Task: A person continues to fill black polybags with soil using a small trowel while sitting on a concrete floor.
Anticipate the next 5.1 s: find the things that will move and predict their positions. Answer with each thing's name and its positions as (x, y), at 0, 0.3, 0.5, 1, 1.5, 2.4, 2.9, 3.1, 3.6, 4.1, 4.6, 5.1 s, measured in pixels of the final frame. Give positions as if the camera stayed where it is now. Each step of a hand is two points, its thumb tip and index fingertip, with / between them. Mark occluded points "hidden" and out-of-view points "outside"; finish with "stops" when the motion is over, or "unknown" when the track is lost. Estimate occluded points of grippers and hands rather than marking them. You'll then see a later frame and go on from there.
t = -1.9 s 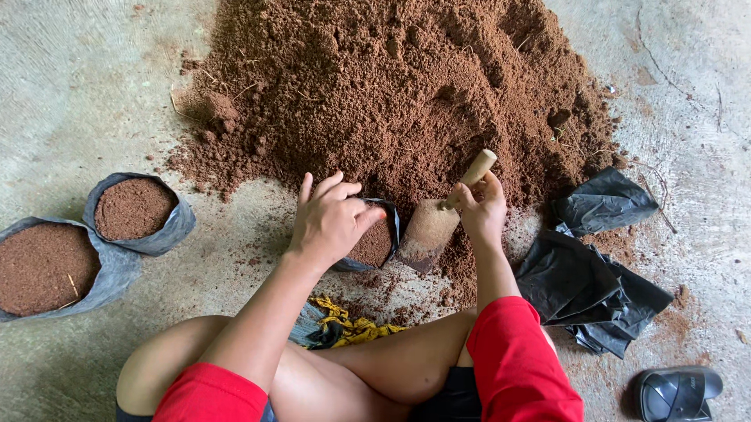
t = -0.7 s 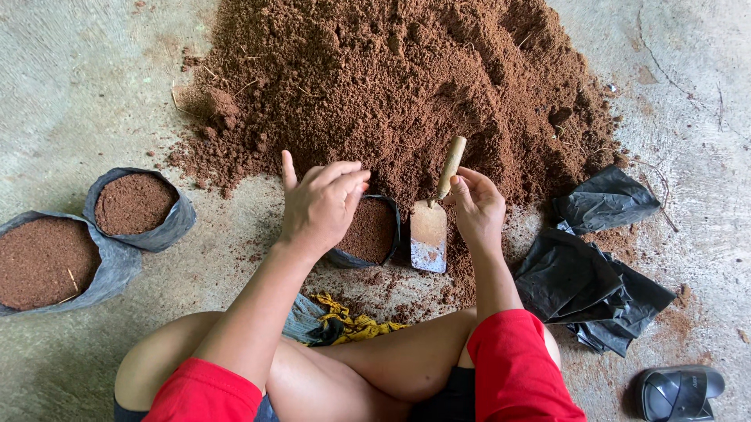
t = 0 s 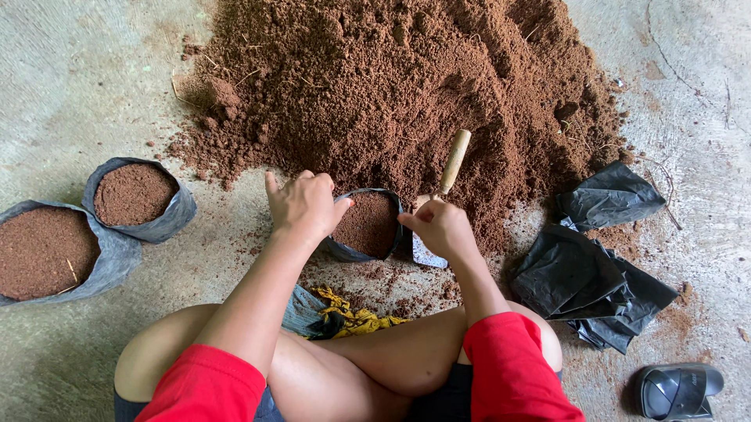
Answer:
small trowel with wooden handle: (440, 196) (440, 196) (440, 196) (440, 196) (440, 196) (440, 196) (440, 196) (438, 195) (452, 185) (584, 201) (556, 230) (508, 196)
left hand: (342, 201)/(331, 195) (337, 203)/(329, 204) (334, 199)/(335, 207) (346, 201)/(343, 191) (346, 194)/(346, 185) (328, 220)/(320, 228) (324, 214)/(318, 227) (329, 201)/(320, 224) (332, 193)/(317, 223) (331, 189)/(315, 218) (331, 184)/(317, 213) (326, 186)/(312, 209)
right hand: (399, 218)/(416, 224) (395, 230)/(403, 241) (403, 229)/(406, 237) (394, 216)/(414, 227) (394, 213)/(413, 208) (377, 258)/(375, 254) (453, 176)/(462, 169) (454, 177)/(466, 172) (462, 181)/(468, 168) (615, 204)/(617, 207) (579, 225)/(581, 239) (521, 184)/(524, 191)

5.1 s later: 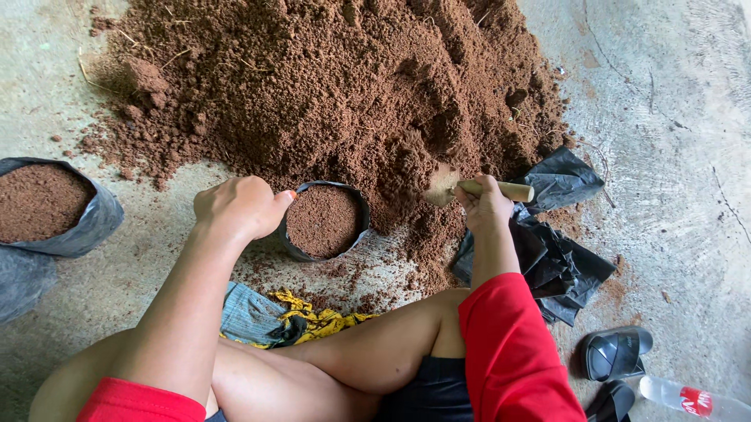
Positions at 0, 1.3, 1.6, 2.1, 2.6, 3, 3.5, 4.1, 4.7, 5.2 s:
small trowel with wooden handle: (467, 188) (402, 203) (396, 201) (395, 200) (395, 199) (402, 199) (415, 198) (461, 181) (384, 196) (400, 207)
black polybag filled with soil: (323, 220) (316, 228) (316, 230) (315, 229) (314, 229) (316, 228) (319, 226) (321, 223) (316, 236) (309, 224)
left hand: (278, 185)/(263, 210) (288, 201)/(280, 203) (287, 187)/(289, 196) (292, 185)/(300, 199) (287, 188)/(297, 203) (287, 182)/(294, 197) (287, 183)/(293, 194) (295, 207)/(269, 225) (276, 215)/(266, 224) (273, 226)/(273, 233)
right hand: (477, 173)/(480, 180) (433, 181)/(435, 183) (422, 180)/(425, 183) (420, 182)/(423, 184) (420, 182)/(424, 185) (425, 184)/(429, 186) (440, 181)/(445, 183) (483, 176)/(487, 176) (417, 172)/(424, 175) (436, 185)/(440, 185)

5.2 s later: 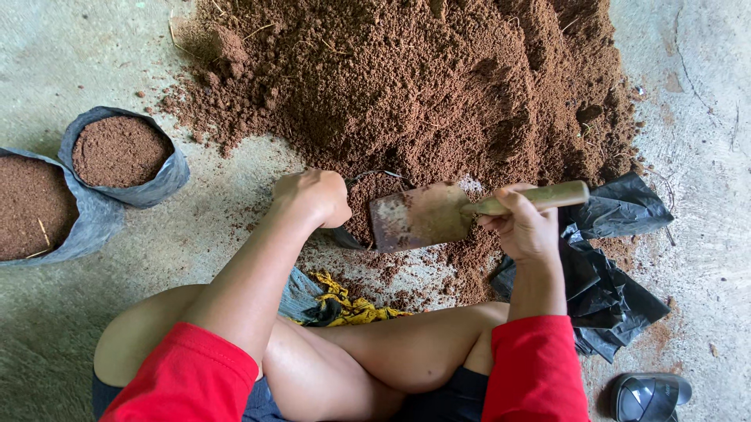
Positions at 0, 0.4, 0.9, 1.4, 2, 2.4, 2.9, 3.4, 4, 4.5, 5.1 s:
small trowel with wooden handle: (469, 209) (471, 202) (427, 205) (427, 209) (431, 198) (424, 199) (430, 205) (425, 213) (525, 220) (436, 211) (436, 211)
black polybag filled with soil: (364, 211) (365, 210) (368, 213) (372, 217) (375, 225) (376, 225) (372, 228) (376, 217) (389, 223) (382, 214) (368, 213)
left hand: (331, 207)/(328, 214) (327, 213)/(325, 222) (345, 202)/(325, 211) (333, 233)/(320, 238) (347, 197)/(334, 216) (341, 199)/(327, 208) (345, 204)/(330, 227) (341, 220)/(328, 245) (363, 209)/(331, 215) (343, 206)/(327, 199) (330, 196)/(328, 201)
right hand: (499, 192)/(502, 192) (502, 186)/(506, 186) (455, 188)/(458, 189) (453, 192)/(455, 194) (462, 181)/(464, 183) (449, 178)/(452, 185) (460, 189)/(462, 190) (451, 191)/(454, 195) (571, 178)/(555, 195) (457, 179)/(492, 167) (416, 203)/(418, 204)

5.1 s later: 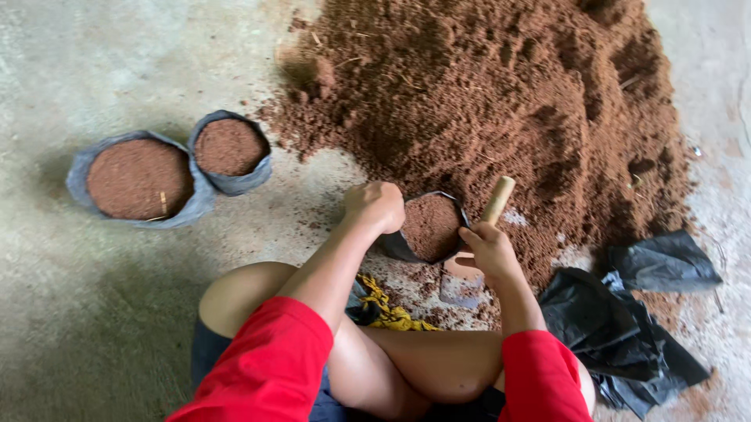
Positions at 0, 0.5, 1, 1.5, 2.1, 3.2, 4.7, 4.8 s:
black polybag filled with soil: (424, 229) (348, 183) (307, 134) (308, 125) stops
empty black polybag: (584, 316) (584, 316) (584, 316) (584, 316) (570, 318) (452, 202) (487, 227) (490, 227)
left hand: (392, 209)/(386, 214) (319, 158)/(320, 158) (267, 109)/(269, 113) (284, 102)/(247, 103) (462, 236)/(445, 247) (463, 215)/(454, 219) (495, 276)/(515, 280) (491, 275)/(509, 280)
right hand: (464, 228)/(464, 230) (381, 196)/(381, 202) (348, 149)/(343, 153) (370, 158)/(368, 164) (595, 298)/(618, 291) (482, 258)/(489, 266) (481, 238)/(484, 230) (481, 235)/(480, 227)

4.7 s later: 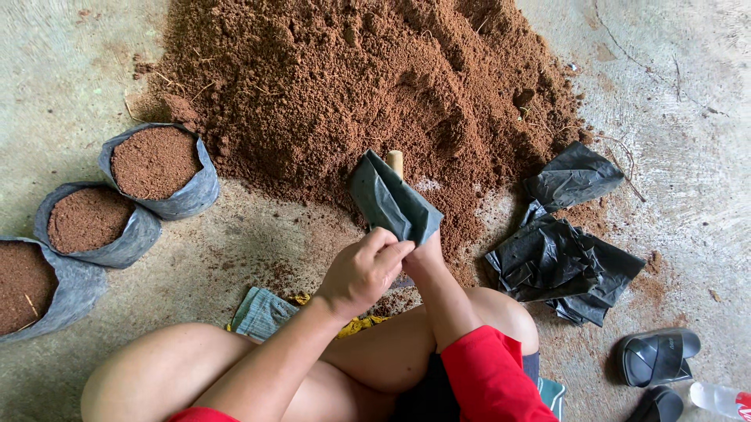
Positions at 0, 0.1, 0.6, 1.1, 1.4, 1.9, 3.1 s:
empty black polybag: (393, 202) (396, 201) (402, 203) (375, 229) (374, 243) (365, 254) (363, 252)
left hand: (394, 249)/(412, 246) (391, 249)/(408, 247) (389, 247)/(391, 246) (357, 238)/(362, 250) (345, 237)/(350, 243) (340, 244)/(354, 243) (332, 250)/(350, 230)
right hand: (384, 216)/(383, 207) (384, 212)/(380, 205) (380, 222)/(372, 219) (371, 239)/(368, 239) (365, 257)/(367, 256) (356, 269)/(356, 267) (351, 256)/(355, 262)

